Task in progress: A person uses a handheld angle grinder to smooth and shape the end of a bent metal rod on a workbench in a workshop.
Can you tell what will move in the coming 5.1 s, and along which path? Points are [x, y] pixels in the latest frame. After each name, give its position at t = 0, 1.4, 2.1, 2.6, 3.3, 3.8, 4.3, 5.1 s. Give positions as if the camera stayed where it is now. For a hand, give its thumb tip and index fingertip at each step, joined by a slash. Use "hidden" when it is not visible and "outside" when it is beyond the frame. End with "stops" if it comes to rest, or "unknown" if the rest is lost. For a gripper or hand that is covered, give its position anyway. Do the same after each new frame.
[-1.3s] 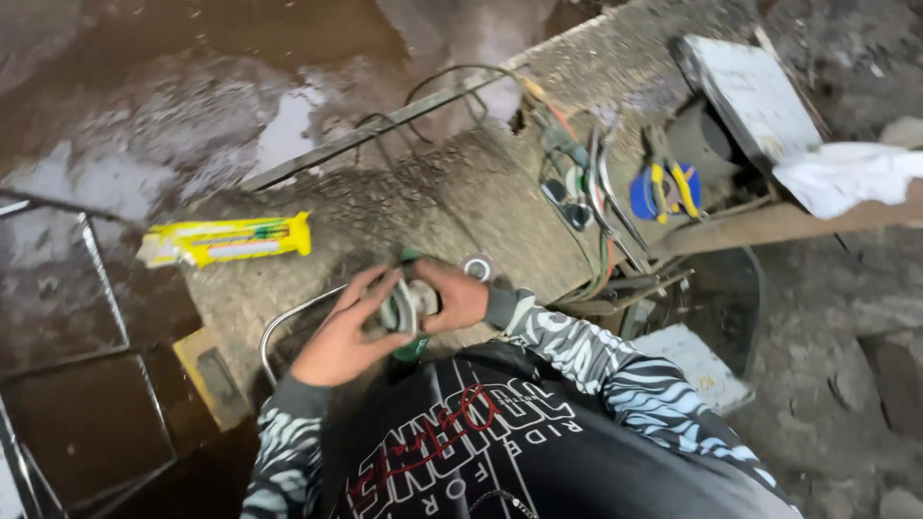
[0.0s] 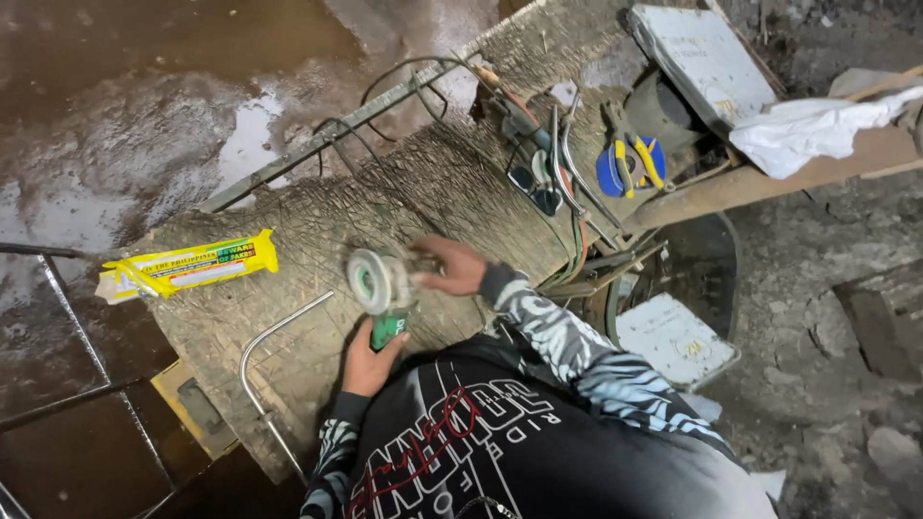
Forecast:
green angle grinder: [389, 314] [550, 268] [555, 307] [491, 306] [483, 306] [495, 321] [485, 332] [521, 399]
small green lump of polishing compound: [381, 260] [381, 260] [437, 248] [420, 271] [405, 268] [423, 277] [427, 277] [369, 221]
left hand: [410, 328]/[384, 306] [512, 357]/[524, 344] [427, 249]/[431, 238] [417, 266]/[419, 254] [395, 275]/[396, 262] [411, 284]/[412, 268] [410, 291]/[412, 274] [323, 294]/[304, 283]
right hand: [406, 282]/[404, 246] [534, 268]/[529, 261] [523, 321]/[538, 304] [475, 318]/[480, 300] [461, 321]/[459, 302] [475, 334]/[476, 322] [464, 342]/[466, 331] [498, 393]/[512, 390]

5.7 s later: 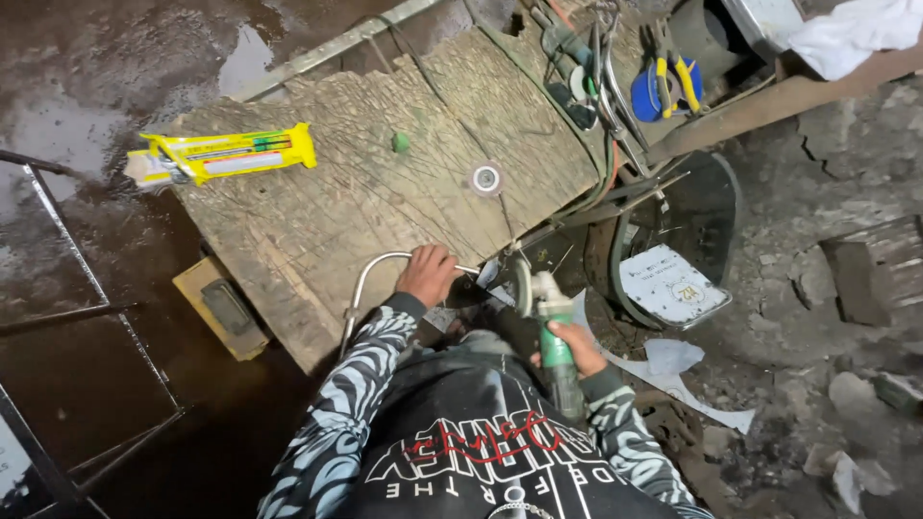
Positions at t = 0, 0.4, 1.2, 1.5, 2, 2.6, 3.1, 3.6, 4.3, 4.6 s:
green angle grinder: [554, 323] [524, 330] [523, 336] [520, 333] [518, 334] [518, 335] [518, 335] [526, 330] stops
right hand: [545, 323]/[544, 337] [524, 331]/[513, 337] [516, 327]/[508, 341] [512, 330]/[508, 343] [510, 327]/[504, 344] [509, 332]/[507, 347] [509, 331]/[506, 345] [517, 320]/[511, 336] [512, 327]/[512, 339] [512, 330]/[513, 343]

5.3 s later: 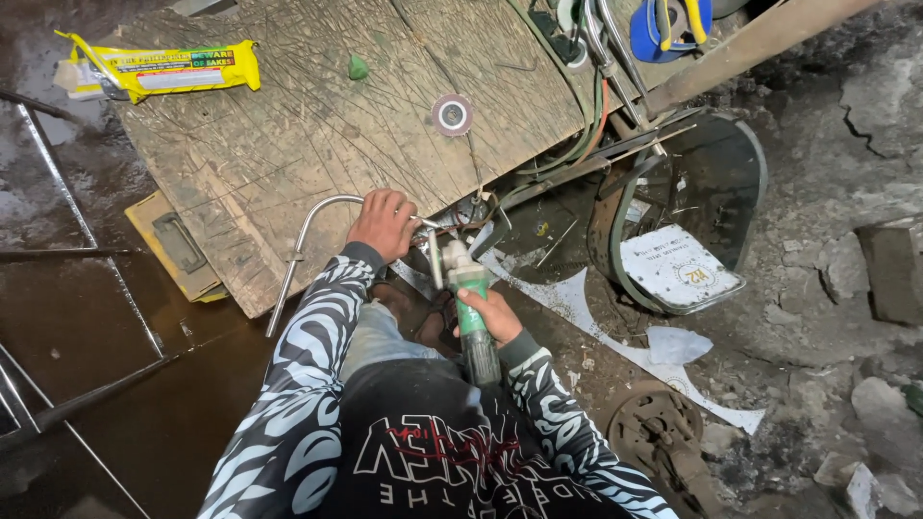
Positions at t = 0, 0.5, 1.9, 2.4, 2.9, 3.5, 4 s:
green angle grinder: [470, 294] [472, 288] [468, 286] [467, 287] [471, 283] [507, 302] [538, 293]
bent metal rod: [319, 205] [319, 205] [317, 206] [316, 207] [317, 206] [316, 200] [337, 237]
left hand: [417, 220]/[409, 212] [419, 220]/[411, 211] [418, 220]/[410, 212] [417, 219]/[409, 212] [418, 220]/[409, 213] [336, 231]/[296, 213] [323, 269]/[330, 275]
right hand: [455, 289]/[461, 305] [461, 280]/[456, 298] [456, 279]/[453, 295] [455, 279]/[452, 297] [458, 275]/[456, 292] [494, 297]/[492, 303] [531, 285]/[525, 293]

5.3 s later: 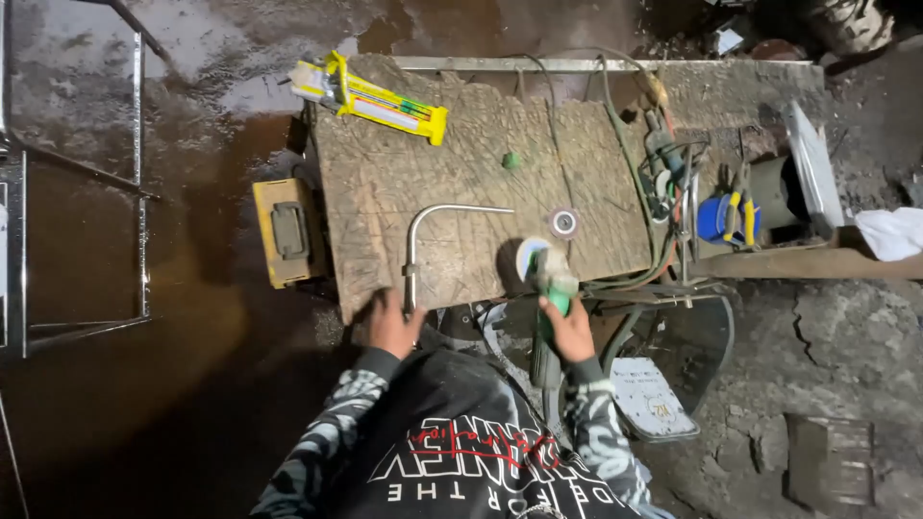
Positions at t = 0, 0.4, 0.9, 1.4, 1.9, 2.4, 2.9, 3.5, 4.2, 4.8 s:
green angle grinder: [557, 298] [509, 234] [458, 236] [438, 253] [437, 255] [441, 232] [436, 255] [479, 243] [471, 236] [531, 239]
bent metal rod: [420, 215] [381, 215] [368, 233] [384, 240] [391, 237] [403, 236] [405, 233] [439, 204] [463, 195] [501, 175]
left hand: [423, 309]/[400, 292] [415, 319]/[400, 278] stops
right hand: [536, 296]/[549, 290] [490, 232]/[510, 236] [440, 251]/[458, 229] [436, 275]/[450, 245] [437, 280]/[452, 252] [434, 257]/[453, 232] [436, 280]/[452, 251] [463, 258]/[485, 242] [453, 247]/[481, 228] [512, 242]/[534, 244]

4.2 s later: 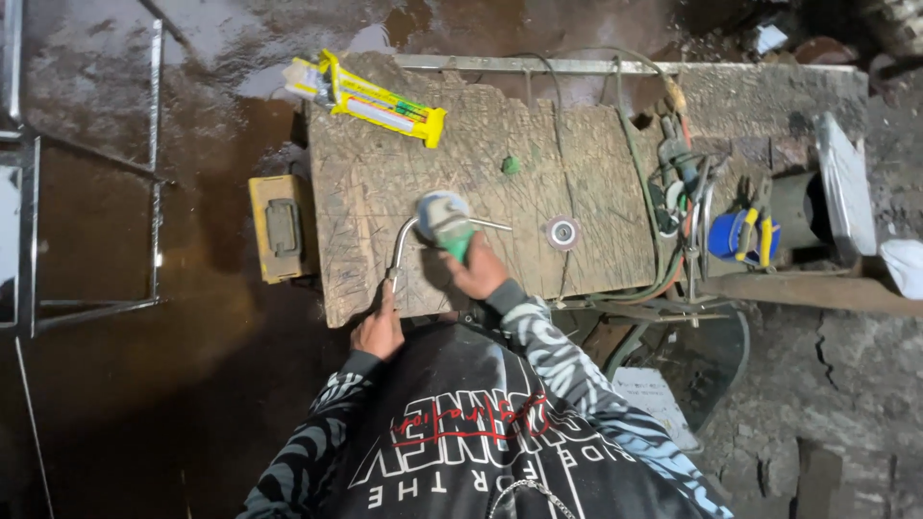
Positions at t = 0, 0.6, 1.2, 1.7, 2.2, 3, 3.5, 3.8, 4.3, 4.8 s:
green angle grinder: [459, 245] [521, 251] [501, 265] [518, 269] [607, 279] [602, 264] [595, 260] [605, 265] [606, 271] [560, 302]
bent metal rod: [407, 225] [452, 203] [514, 203] [550, 201] [899, 217] [899, 217] [899, 217] [899, 217] [612, 239] [507, 296]
small green lump of polishing compound: [511, 164] [511, 164] [511, 164] [511, 164] [509, 163] [530, 197] [528, 200] [502, 194] stops
left hand: [397, 319]/[384, 279] [397, 315]/[385, 279] [393, 316]/[380, 282] [389, 314]/[377, 280] [515, 183]/[513, 150] [535, 189]/[536, 192] [529, 190]/[525, 190] [494, 198]/[489, 177] [402, 313]/[386, 279] [389, 254]/[389, 268]
right hand: [438, 256]/[470, 236] [499, 254]/[525, 255] [488, 269]/[513, 262] [506, 270]/[517, 272] [606, 259]/[602, 261] [598, 254]/[590, 236] [594, 253]/[586, 238] [594, 257]/[590, 258] [591, 261]/[588, 264] [539, 301]/[574, 296]

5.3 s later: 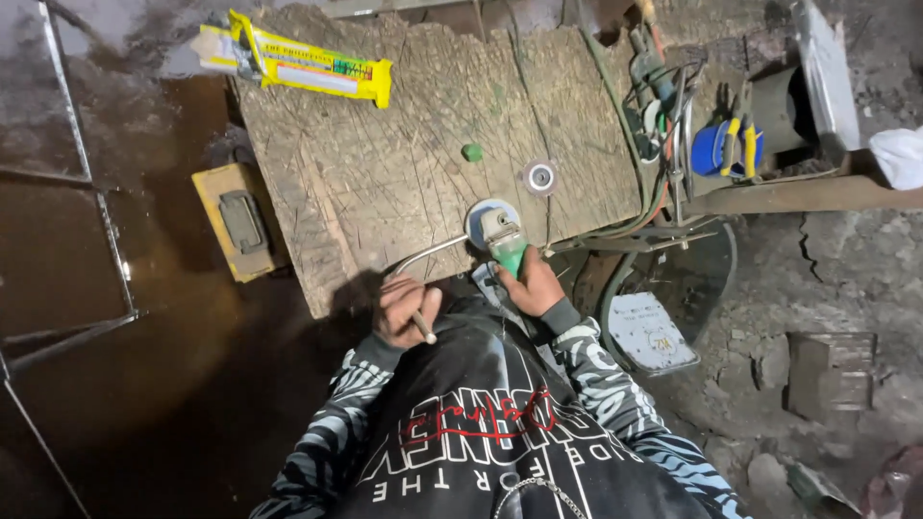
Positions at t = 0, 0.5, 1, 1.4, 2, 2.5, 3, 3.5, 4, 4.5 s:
green angle grinder: [509, 257] [456, 264] [449, 277] [446, 273] [508, 249] [460, 259] [472, 267] [464, 270] [474, 267] [461, 267]
bent metal rod: [392, 271] [400, 275] [388, 291] [384, 291] [393, 274] [389, 278] [388, 276] [415, 269] [460, 255] [443, 263]
left hand: [438, 291]/[425, 310] [457, 321]/[437, 338] [459, 327]/[438, 340] [459, 328]/[437, 341] [465, 328]/[442, 341] [465, 330]/[439, 341] [464, 324]/[440, 337] [432, 266]/[426, 287] [426, 253]/[418, 289] [463, 307]/[441, 328]
right hand: [496, 270]/[520, 262] [448, 285]/[468, 263] [444, 297]/[459, 280] [443, 295]/[456, 268] [489, 262]/[518, 255] [447, 282]/[473, 264] [458, 288]/[486, 269] [451, 292]/[477, 270] [459, 290]/[485, 269] [444, 288]/[468, 269]

